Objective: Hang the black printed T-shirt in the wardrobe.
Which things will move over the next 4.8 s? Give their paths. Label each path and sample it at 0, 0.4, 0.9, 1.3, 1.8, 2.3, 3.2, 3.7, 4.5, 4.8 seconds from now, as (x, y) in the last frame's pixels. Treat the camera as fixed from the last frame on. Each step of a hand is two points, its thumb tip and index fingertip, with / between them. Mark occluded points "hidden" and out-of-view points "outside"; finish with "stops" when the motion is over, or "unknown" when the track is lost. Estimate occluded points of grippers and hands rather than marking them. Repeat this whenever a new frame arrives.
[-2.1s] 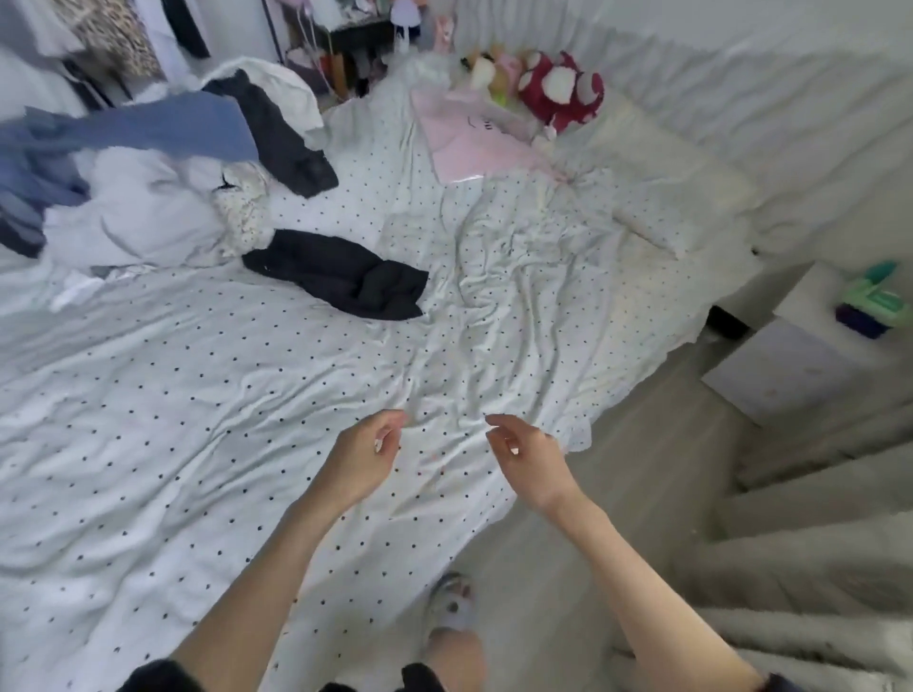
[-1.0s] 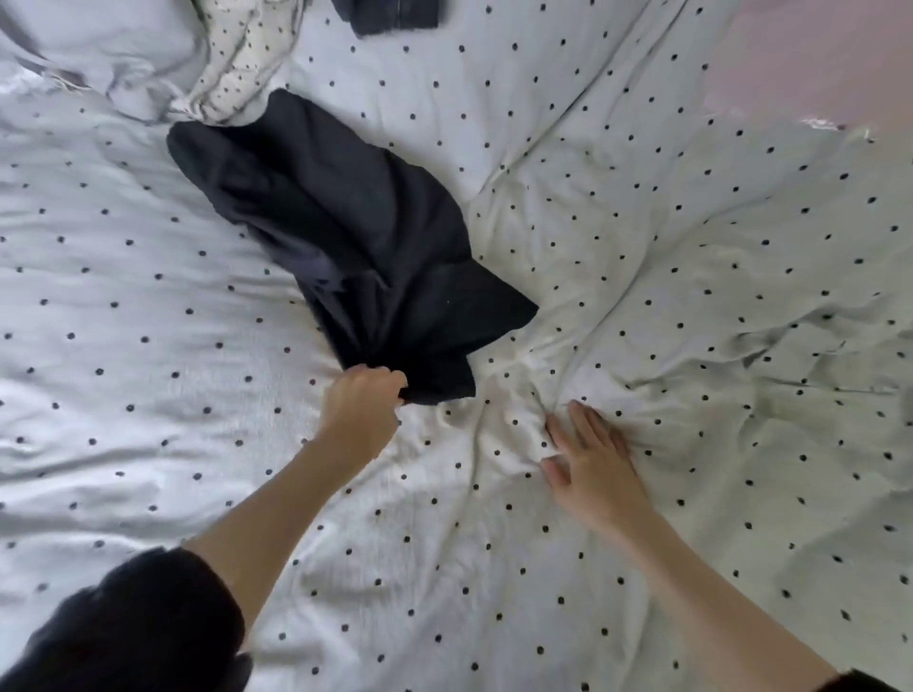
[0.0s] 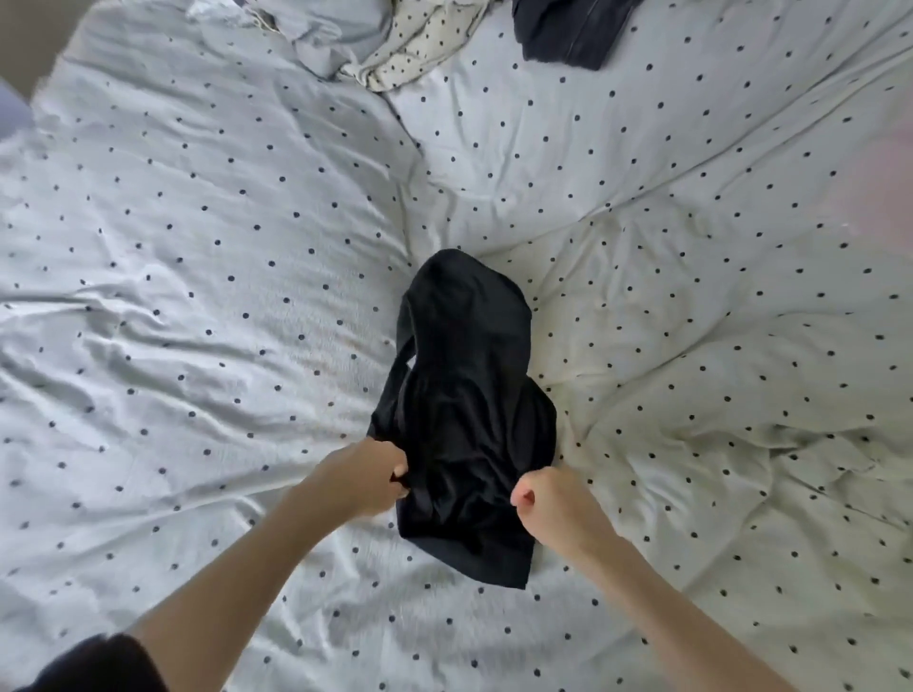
black printed T-shirt: (464, 414) (466, 425) (411, 463) outside hidden outside outside outside outside outside
left hand: (404, 475)/(400, 478) (416, 470)/(424, 442) (297, 442)/(339, 440) unknown
right hand: (526, 486)/(511, 492) (399, 360)/(429, 356) (416, 324)/(409, 295) unknown

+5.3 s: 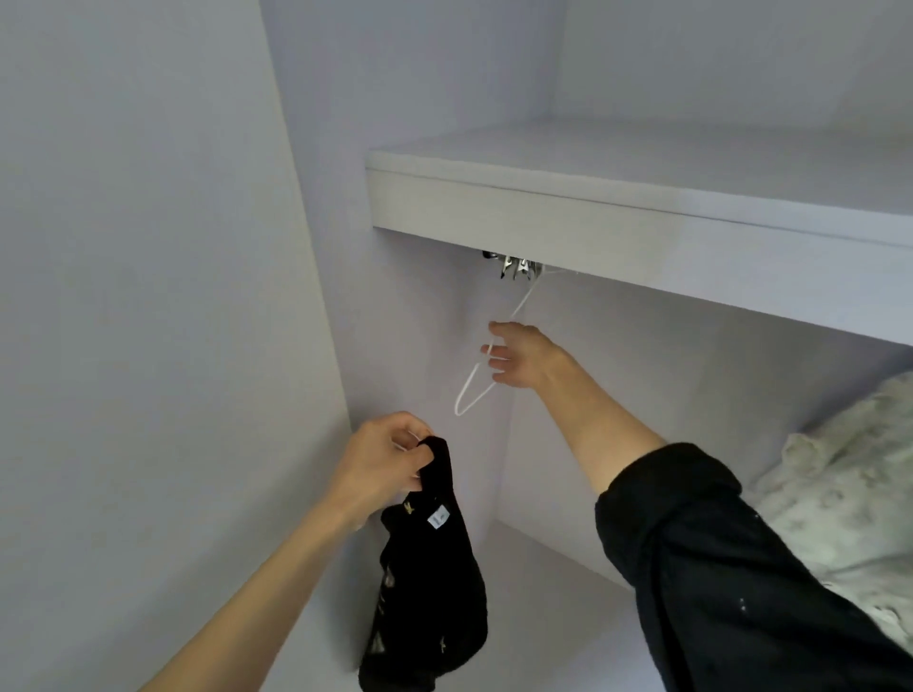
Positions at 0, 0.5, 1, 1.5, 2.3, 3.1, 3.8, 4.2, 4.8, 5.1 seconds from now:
black printed T-shirt: (431, 578) (489, 557) (531, 561) (525, 599) (613, 545) (567, 529) (624, 548) (638, 565) (682, 588) (692, 590)
white wire hanger: (506, 335) (600, 372) (705, 550) (727, 590) (687, 540) (604, 459) (641, 463) (649, 461) (728, 486) (788, 507)
left hand: (427, 453)/(432, 448) (460, 436)/(466, 432) (517, 461)/(518, 466) (523, 450)/(515, 470) (655, 465)/(656, 461) (562, 405)/(576, 407) (597, 430)/(601, 432) (604, 424)/(614, 429) (522, 437)/(539, 440) (514, 433)/(521, 440)
right hand: (483, 330)/(483, 336) (593, 345)/(581, 355) (726, 491)/(701, 507) (732, 525)/(786, 582) (696, 449)/(673, 501) (685, 565)/(674, 568) (730, 541)/(768, 554) (726, 491)/(726, 463) (772, 496)/(753, 503) (834, 520)/(809, 520)

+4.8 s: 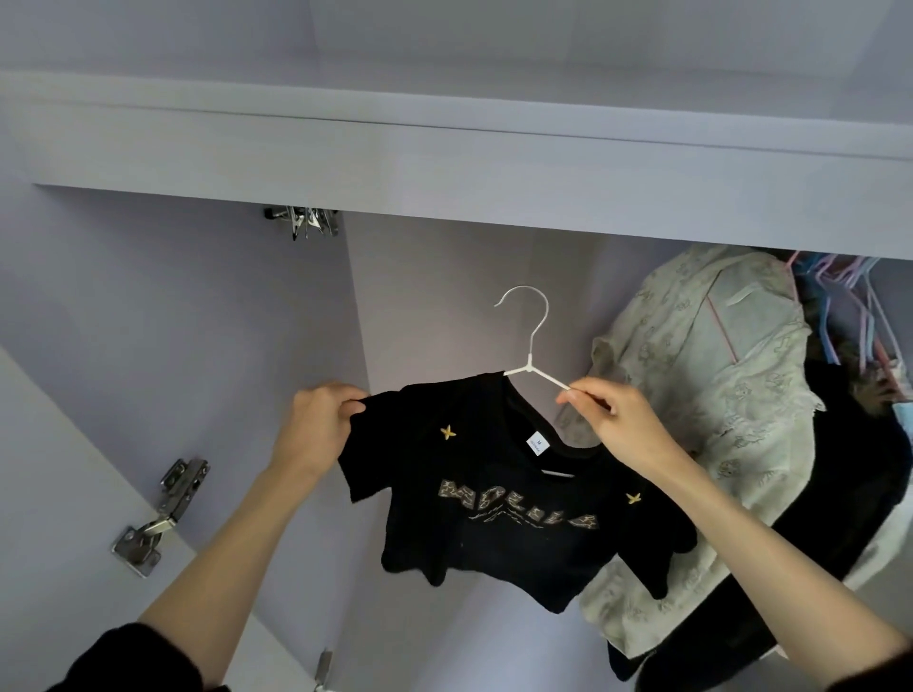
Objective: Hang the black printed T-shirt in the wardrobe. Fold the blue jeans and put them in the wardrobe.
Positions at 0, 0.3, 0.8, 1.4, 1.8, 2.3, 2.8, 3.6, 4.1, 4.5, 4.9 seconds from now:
black printed T-shirt: (506, 499) (514, 497) (509, 515) (604, 551) (682, 483) (699, 405) (724, 424) (773, 464) hidden hidden hidden
white wire hanger: (525, 397) (573, 401) (541, 417) (642, 425) (742, 341) (772, 294) (820, 290) (887, 313) hidden hidden hidden
left hand: (348, 405)/(368, 403) (339, 404)/(348, 409) (446, 405)/(451, 405) (507, 395)/(540, 377) (576, 295)/(691, 208) (567, 290)/(702, 207) (568, 291)/(693, 208) (766, 680)/(796, 625) unknown
right hand: (565, 395)/(554, 406) (612, 400)/(596, 405) (576, 411)/(564, 417) (639, 438)/(621, 430) (694, 361)/(679, 343) (743, 278)/(726, 264) (786, 312)/(771, 305) outside unknown

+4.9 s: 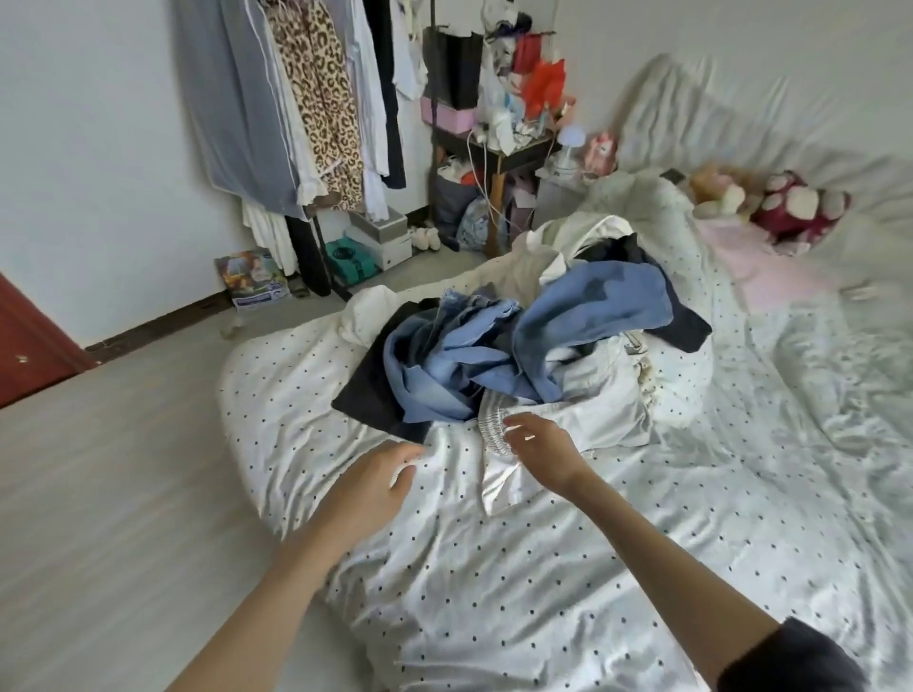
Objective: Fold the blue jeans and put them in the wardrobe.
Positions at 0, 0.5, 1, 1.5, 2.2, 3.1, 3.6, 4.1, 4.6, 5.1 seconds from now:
blue jeans: (514, 340) (514, 340) (494, 359) (494, 376) (535, 387) (672, 526) outside hidden hidden outside
left hand: (411, 462)/(427, 444) (468, 340)/(462, 311) (469, 383)/(459, 384) (453, 345)/(462, 312) (550, 372)/(580, 356) (686, 483)/(684, 471) outside unknown
right hand: (509, 435)/(501, 425) (503, 332)/(510, 311) (493, 330)/(530, 305) (505, 367)/(504, 363) (615, 377)/(597, 352) outside outside unknown

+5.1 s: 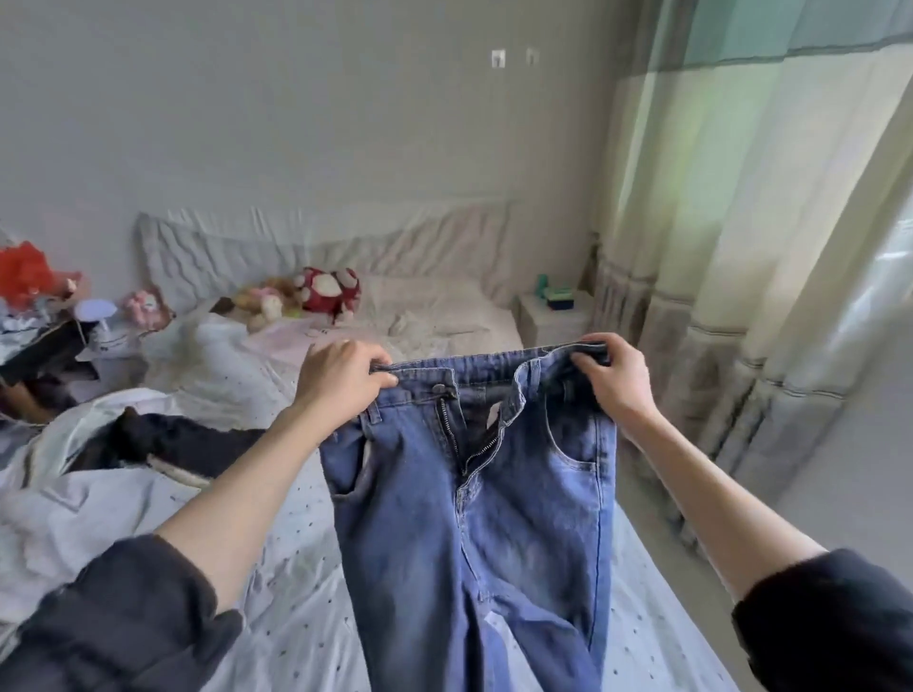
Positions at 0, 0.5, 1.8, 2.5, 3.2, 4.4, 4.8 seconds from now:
blue jeans: (478, 535) (470, 631) outside outside outside outside outside
left hand: (398, 368)/(391, 352) (416, 534)/(414, 513) outside outside outside outside outside
right hand: (573, 354)/(574, 343) (493, 537)/(497, 514) outside outside outside outside outside

